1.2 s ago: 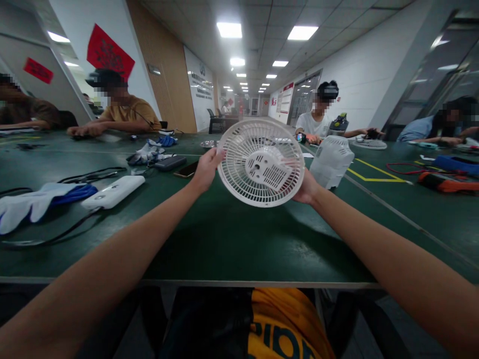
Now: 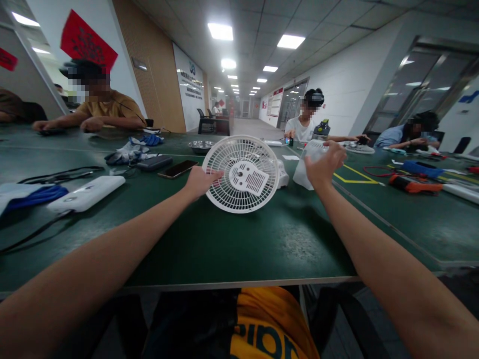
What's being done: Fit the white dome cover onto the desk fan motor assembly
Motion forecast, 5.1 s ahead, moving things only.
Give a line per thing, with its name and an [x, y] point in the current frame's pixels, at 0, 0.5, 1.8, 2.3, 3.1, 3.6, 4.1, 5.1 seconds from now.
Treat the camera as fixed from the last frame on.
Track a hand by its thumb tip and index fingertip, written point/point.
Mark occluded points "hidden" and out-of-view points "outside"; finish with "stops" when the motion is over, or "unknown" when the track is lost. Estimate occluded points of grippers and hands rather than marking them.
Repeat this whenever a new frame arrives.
tall white plastic fan base: [310, 166] [310, 162] [312, 158] [311, 158] [310, 159] [310, 159] [313, 153] [310, 164]
right hand: [310, 157]/[323, 144] [300, 175]/[321, 165] [308, 161]/[330, 155] unknown

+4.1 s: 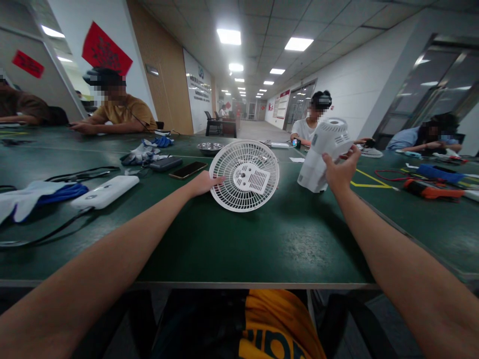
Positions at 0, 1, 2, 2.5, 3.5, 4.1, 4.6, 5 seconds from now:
white round fan grille with motor: [245, 177] [244, 177] [248, 177] [252, 165] [237, 198] [236, 199] [236, 210] [236, 210]
white vented dome cover: hidden [281, 176] hidden hidden [271, 174] [271, 174] [255, 160] [244, 169]
tall white plastic fan base: [323, 157] [319, 167] stops
left hand: [227, 179]/[224, 183] [228, 178]/[224, 183] [227, 174]/[224, 180] [222, 163]/[215, 175] [225, 174]/[215, 188] [224, 175]/[214, 191] [224, 167]/[223, 170] [228, 161]/[234, 159]
right hand: [324, 156]/[349, 145] [275, 186]/[284, 179] [266, 171]/[256, 177] [274, 162]/[275, 159] [273, 173]/[274, 161] [274, 185]/[282, 166] [268, 166]/[266, 166] [254, 184]/[260, 161]

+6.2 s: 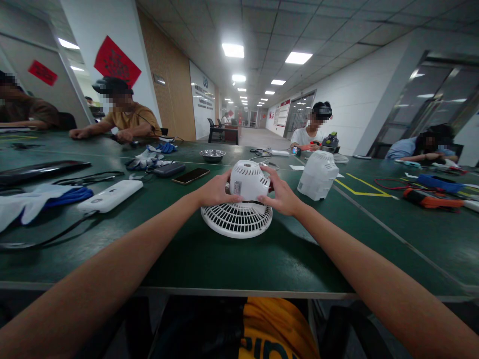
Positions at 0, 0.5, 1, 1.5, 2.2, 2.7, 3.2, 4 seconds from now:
right hand: [258, 198]/[260, 166] [254, 198]/[258, 171] [255, 196]/[258, 173] [255, 196]/[259, 173] [254, 199]/[259, 176] [254, 198]/[258, 179] stops

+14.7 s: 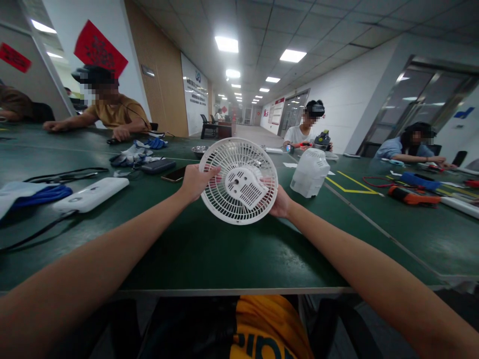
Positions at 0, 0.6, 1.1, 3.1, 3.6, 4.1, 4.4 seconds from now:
white vented dome cover: hidden [275, 178] [278, 181] [271, 170] [272, 159] [257, 164] [257, 165]
left hand: [222, 168]/[219, 171] [222, 174]/[220, 176] [222, 175]/[217, 178] [213, 162]/[208, 168] [221, 165]/[208, 169] [220, 163]/[212, 167] [219, 160]/[210, 169]
right hand: [258, 177]/[246, 186] [271, 185]/[276, 169] [302, 177]/[324, 162] [267, 177]/[277, 170] [280, 163]/[265, 170] [266, 183]/[256, 187] [263, 186]/[254, 184]

